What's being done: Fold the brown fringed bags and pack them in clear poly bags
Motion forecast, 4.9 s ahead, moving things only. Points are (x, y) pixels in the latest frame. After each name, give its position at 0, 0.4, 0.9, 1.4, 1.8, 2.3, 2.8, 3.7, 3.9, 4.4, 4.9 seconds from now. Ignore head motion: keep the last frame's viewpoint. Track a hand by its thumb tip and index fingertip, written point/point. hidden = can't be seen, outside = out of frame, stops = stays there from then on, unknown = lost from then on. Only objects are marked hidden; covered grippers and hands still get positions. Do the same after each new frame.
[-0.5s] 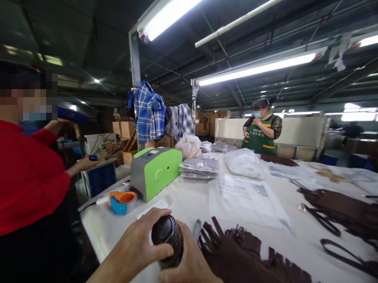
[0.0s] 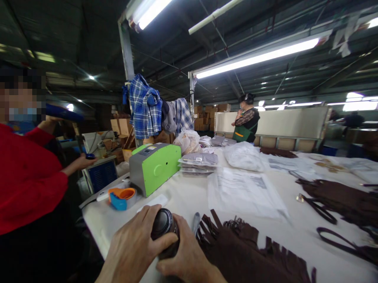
dark translucent bottle with screw lid: (167, 235) (166, 238) (165, 242) (165, 240) (165, 238) (165, 238) (166, 240) (166, 243) (165, 244) (165, 243) (165, 240)
left hand: (166, 230)/(162, 211) (153, 239)/(161, 200) (143, 223)/(139, 195) (157, 238)/(159, 206) (160, 236)/(157, 207) (160, 234)/(158, 215) (161, 235)/(163, 209) (157, 246)/(152, 197) (137, 212)/(134, 195) (147, 223)/(145, 198) (155, 237)/(163, 199)
right hand: (163, 269)/(167, 218) (164, 270)/(168, 218) (163, 272)/(167, 218) (165, 267)/(166, 218) (163, 269)/(164, 218) (162, 269)/(165, 219) (162, 270)/(165, 219) (162, 268)/(166, 218) (163, 271)/(165, 218) (163, 266)/(164, 217) (164, 261)/(164, 216)

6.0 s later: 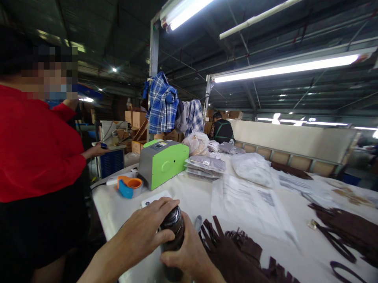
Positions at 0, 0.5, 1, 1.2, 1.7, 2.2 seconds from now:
left hand: (164, 232)/(179, 203) (167, 227)/(171, 196) (164, 229)/(171, 191) (166, 232)/(168, 190) (164, 231)/(170, 193) (170, 231)/(174, 196)

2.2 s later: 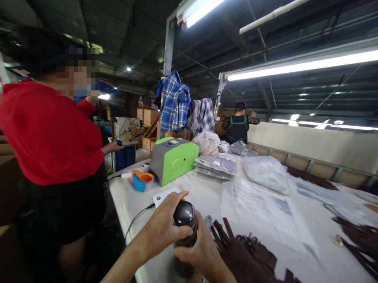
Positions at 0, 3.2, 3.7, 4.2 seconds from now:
dark translucent bottle with screw lid: (185, 234) (157, 172) stops
brown fringed bag with hang tag: (251, 262) (251, 262) outside outside
left hand: (184, 227)/(188, 193) (155, 225)/(155, 228) (167, 238)/(170, 234) (229, 267)/(229, 256)
right hand: (183, 249)/(185, 209) (171, 184)/(171, 185) (309, 273)/outside outside

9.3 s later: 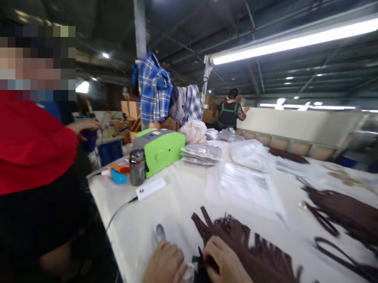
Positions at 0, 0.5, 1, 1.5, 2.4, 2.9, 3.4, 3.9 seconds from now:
brown fringed bag with hang tag: (245, 258) outside outside outside outside outside (247, 268) outside
right hand: (213, 268)/(205, 266) outside (232, 276)/(226, 278) (223, 268)/(221, 266) outside (222, 224)/(219, 226) (201, 226)/(197, 217) (238, 262)/(232, 263)

